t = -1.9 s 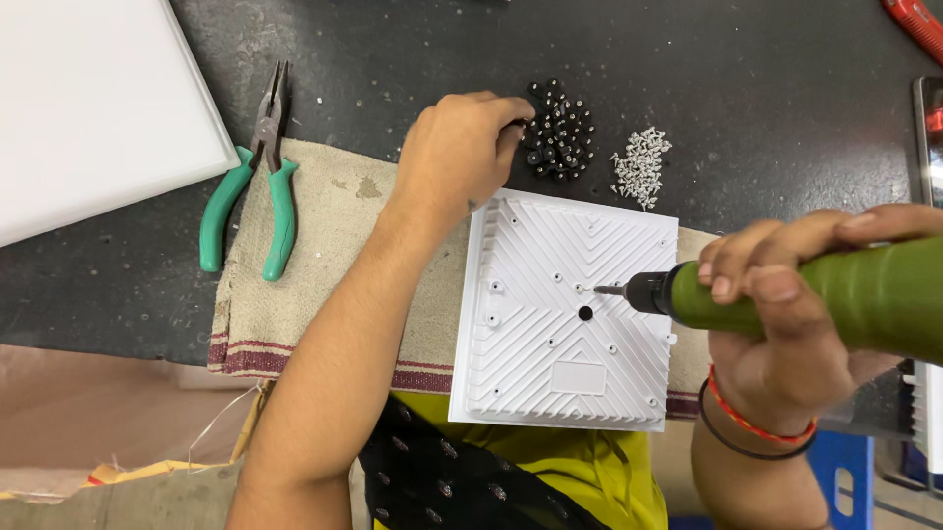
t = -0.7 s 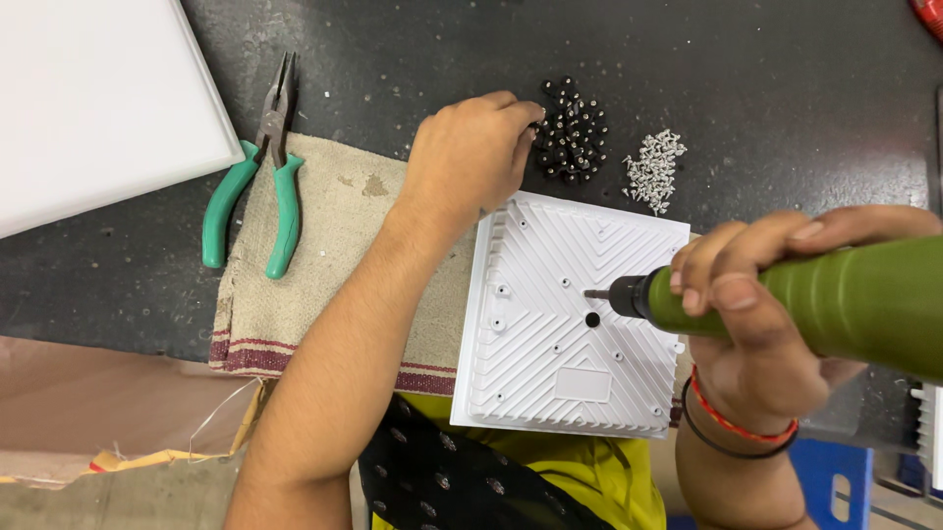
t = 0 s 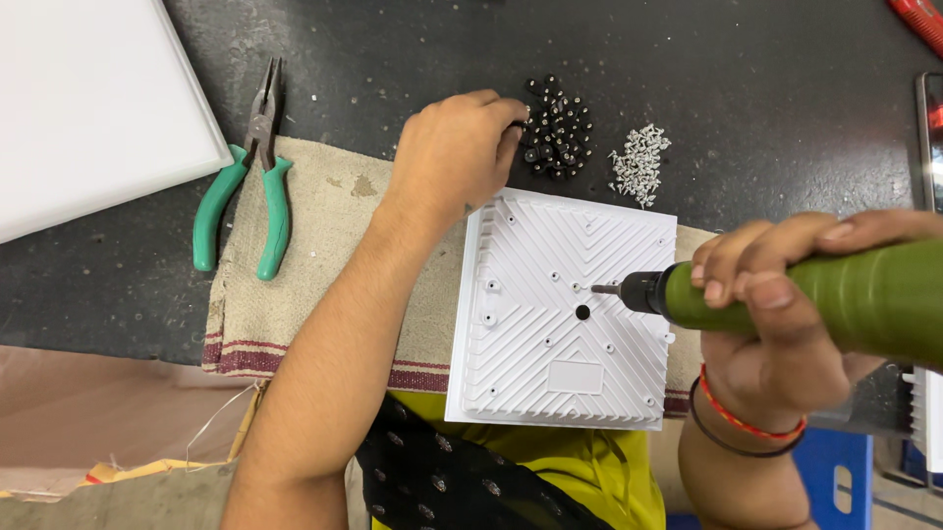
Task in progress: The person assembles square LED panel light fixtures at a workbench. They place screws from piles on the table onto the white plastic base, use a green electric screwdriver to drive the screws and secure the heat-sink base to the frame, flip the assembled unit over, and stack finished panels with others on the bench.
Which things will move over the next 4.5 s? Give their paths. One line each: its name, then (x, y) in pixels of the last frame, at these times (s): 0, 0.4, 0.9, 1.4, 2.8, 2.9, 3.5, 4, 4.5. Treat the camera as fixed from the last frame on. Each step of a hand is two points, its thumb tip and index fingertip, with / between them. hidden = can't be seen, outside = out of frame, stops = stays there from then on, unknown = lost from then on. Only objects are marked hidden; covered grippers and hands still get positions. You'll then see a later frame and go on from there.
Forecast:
green electric screwdriver: (818, 299) (814, 290) (813, 296) (797, 289) (852, 302) (852, 300) (839, 279) (831, 288) (823, 278)
left hand: (509, 127)/(516, 116) (511, 136)/(518, 123) (508, 133)/(515, 121) (508, 130)/(513, 119) (558, 298)/(565, 280) (560, 298)/(567, 279) (553, 292)/(568, 273) (528, 281)/(562, 254) (529, 280)/(562, 258)
right hand: (770, 268)/(835, 247) (758, 266)/(828, 240) (770, 274)/(832, 247) (737, 259)/(806, 230) (742, 251)/(811, 232) (735, 248)/(809, 232) (737, 230)/(808, 210) (751, 236)/(817, 214) (737, 226)/(798, 208)

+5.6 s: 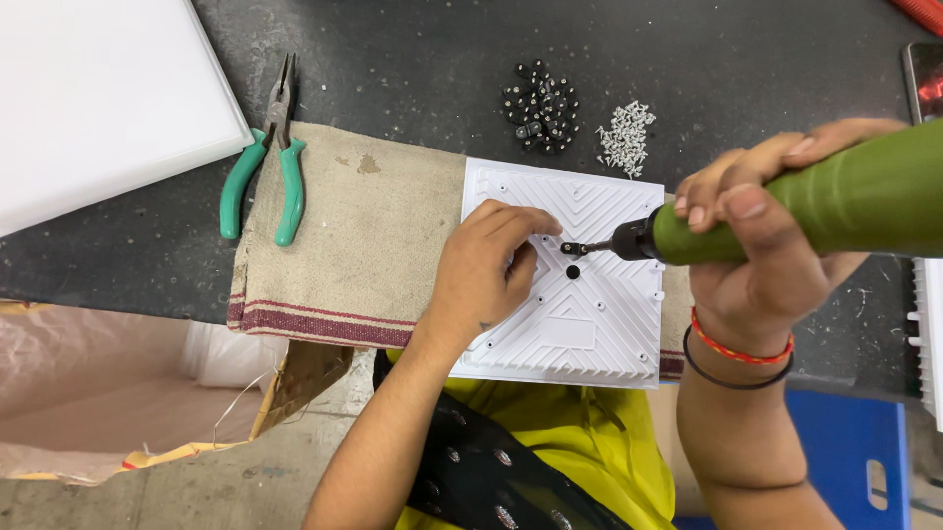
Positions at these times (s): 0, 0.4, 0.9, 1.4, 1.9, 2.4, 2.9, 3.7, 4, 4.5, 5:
green electric screwdriver: (803, 211) (800, 207) (878, 154) (786, 55) stops
white ribbed square light housing: (561, 272) (560, 273) (575, 286) (742, 373) (570, 312) (553, 257) (573, 271) stops
white square diffuser sheet: (100, 91) (100, 91) (100, 91) (100, 91) (100, 91) (100, 91) (100, 91) (128, 84) (106, 83) (320, 171) (531, 285)
left hand: (523, 250)/(550, 231) (533, 259)/(553, 232) (506, 346)/(538, 306) (545, 313)/(570, 277) (412, 259)/(452, 208) (343, 187)/(296, 132) outside outside outside (157, 200)/(159, 172) (423, 276)/(421, 239)
right hand: (742, 182)/(805, 161) (710, 184)/(774, 161) (887, 115)/(933, 77) (734, 383)/(790, 276) (686, 282)/(668, 248) (657, 241)/(673, 208) (357, 175)/(334, 142) outside/(293, 27) (241, 1)/(251, 28) (433, 509)/(370, 344) (533, 428)/(535, 331)

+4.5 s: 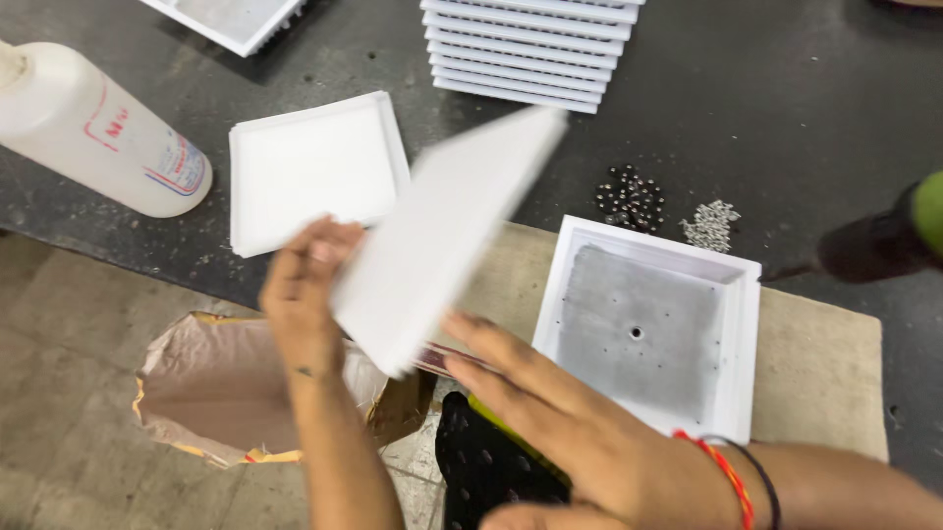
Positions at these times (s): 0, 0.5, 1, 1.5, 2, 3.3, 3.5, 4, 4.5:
white ribbed square light housing: (645, 336) (645, 336) (645, 336) (645, 336) (645, 336) (630, 338) (627, 338) (594, 352) (783, 419)
white square diffuser sheet: (442, 236) (610, 356) (613, 344) (578, 315) (622, 331) (616, 335) (613, 337) (581, 350) (715, 417)
left hand: (325, 246)/(327, 227) (506, 332)/(509, 300) (541, 368)/(562, 328) (507, 238)/(513, 216) (565, 267)/(532, 239) (611, 386)/(607, 315) (588, 321)/(562, 241) (519, 320)/(493, 299) (585, 416)/(604, 374)
right hand: (500, 525)/(467, 369) (596, 503)/(607, 404) outside/(566, 472) outside/(591, 502) outside/(602, 482) (598, 414)/(629, 328) (623, 355)/(672, 282) (635, 449)/(645, 435) (671, 434)/(693, 381)

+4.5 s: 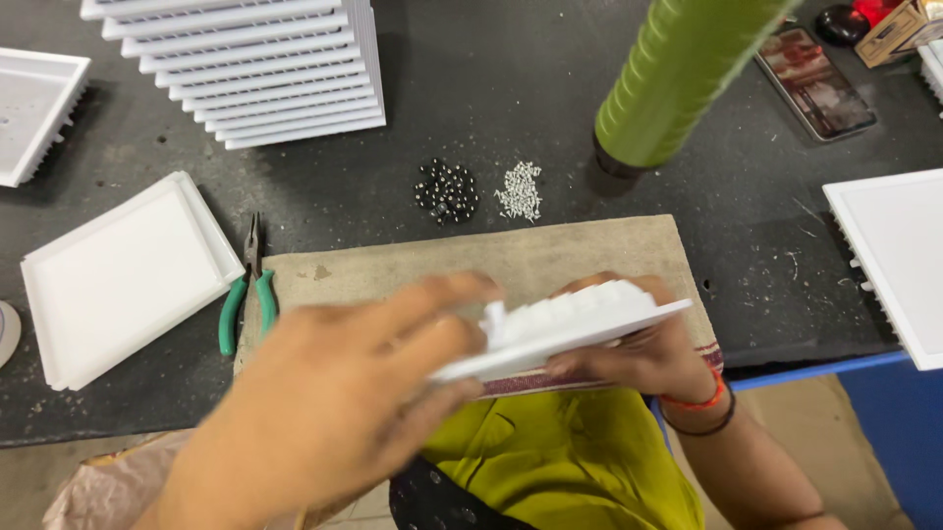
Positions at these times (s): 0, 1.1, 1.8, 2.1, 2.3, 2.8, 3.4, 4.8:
green electric screwdriver: (678, 77) (678, 77) (678, 77) (678, 77) (678, 77) (678, 77) (678, 77) (774, 177)
white ribbed square light housing: (553, 331) (548, 306) (539, 314) (545, 319) (564, 356) (533, 356) (536, 345) (541, 296)
white square diffuser sheet: (557, 347) (561, 326) (547, 332) (555, 338) hidden hidden hidden (554, 315)
small silver screw: hidden hidden hidden (566, 176) (679, 218) (561, 373) (560, 349) (576, 296)
left hand: (447, 396)/(447, 352) (503, 347)/(471, 294) (495, 345)/(458, 298) (498, 355)/(460, 307) (502, 400)/(474, 354) (509, 402)/(480, 351) (514, 380)/(482, 332) (526, 330)/(484, 284)
right hand: (561, 374)/(560, 321) (548, 179)/(550, 168) (538, 175)/(542, 172) (563, 173)/(562, 168) (705, 229)/(691, 203) (594, 387)/(573, 364) (611, 369)/(579, 351) (804, 138)/(786, 89)

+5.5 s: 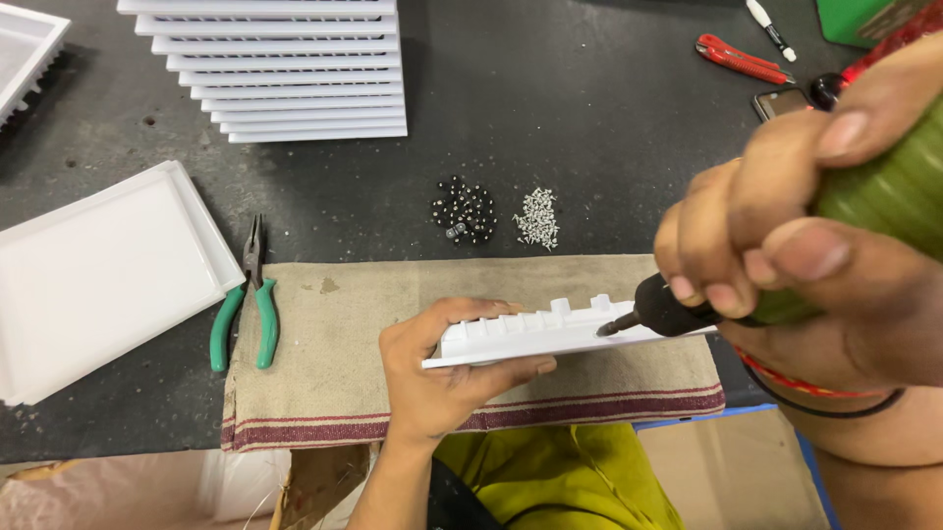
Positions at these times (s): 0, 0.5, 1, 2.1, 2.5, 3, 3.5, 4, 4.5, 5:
green electric screwdriver: (840, 228) (810, 147) (598, 89) stops
white ribbed square light housing: (567, 333) (567, 336) (461, 322) (526, 297) (525, 292) (528, 301) (552, 357) (548, 397) (549, 375) (547, 371)
white square diffuser sheet: (570, 350) (570, 352) (475, 338) (534, 321) (532, 315) (536, 323) hidden hidden hidden hidden
small silver screw: hidden hidden hidden hidden hidden (537, 210) (595, 212) (578, 421) (582, 387) (576, 378)
left hand: (540, 362)/(503, 310) (535, 360)/(497, 313) (314, 386)/(329, 334) (480, 321)/(458, 278) (479, 308)/(457, 269) (486, 325)/(460, 280) (502, 387)/(475, 331) (521, 444)/(499, 385) (526, 409)/(501, 352) (523, 399)/(501, 345)
right hand: (800, 242)/(852, 135) (750, 198)/(748, 114) (671, 337)/(672, 274) (557, 226)/(561, 207) (544, 217)/(551, 198) (536, 213)/(536, 207) (605, 222)/(603, 211) (617, 446)/(588, 428) (635, 392)/(591, 394) (636, 387)/(592, 382)

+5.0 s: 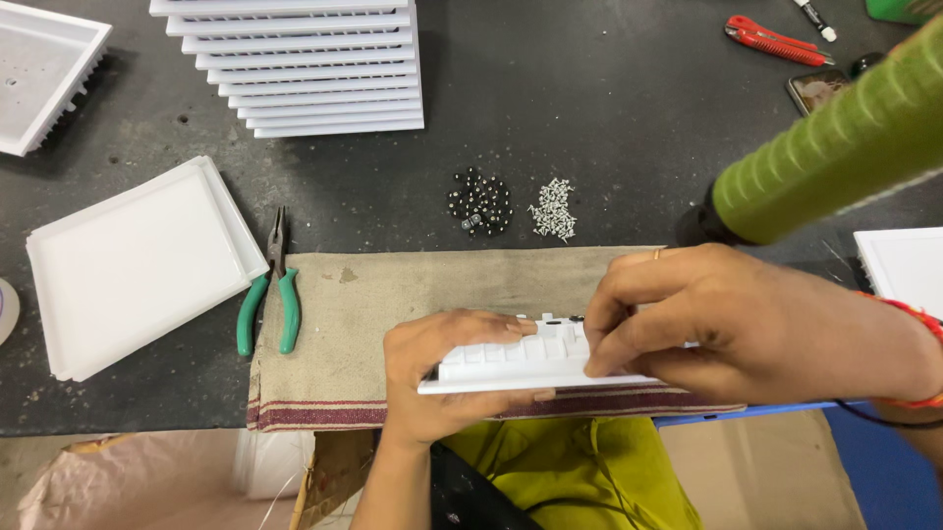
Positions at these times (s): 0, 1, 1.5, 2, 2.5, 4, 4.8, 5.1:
green electric screwdriver: (832, 147) (863, 262) (844, 244) (833, 176) (889, 138) stops
white ribbed square light housing: (560, 361) (572, 322) (572, 322) (570, 316) (577, 323) (839, 395) outside (893, 262)
small black cable clamp: (576, 318) hidden hidden hidden hidden (884, 373) hidden hidden
small silver screw: (588, 368) (606, 327) (603, 328) (602, 321) (583, 322) hidden hidden hidden
left hand: (535, 388)/(514, 335) (546, 354)/(519, 302) (548, 356)/(521, 303) (551, 347)/(523, 296) (526, 349)/(502, 298) (492, 358)/(470, 323) (487, 343)/(475, 320) (460, 302)/(454, 274)
right hand: (649, 379)/(604, 372) outside/(882, 285) (867, 229)/(880, 147) (729, 218)/(786, 103) (873, 350)/(880, 167) (915, 439)/(919, 433) (854, 305)/(924, 300) (824, 291)/(866, 284)

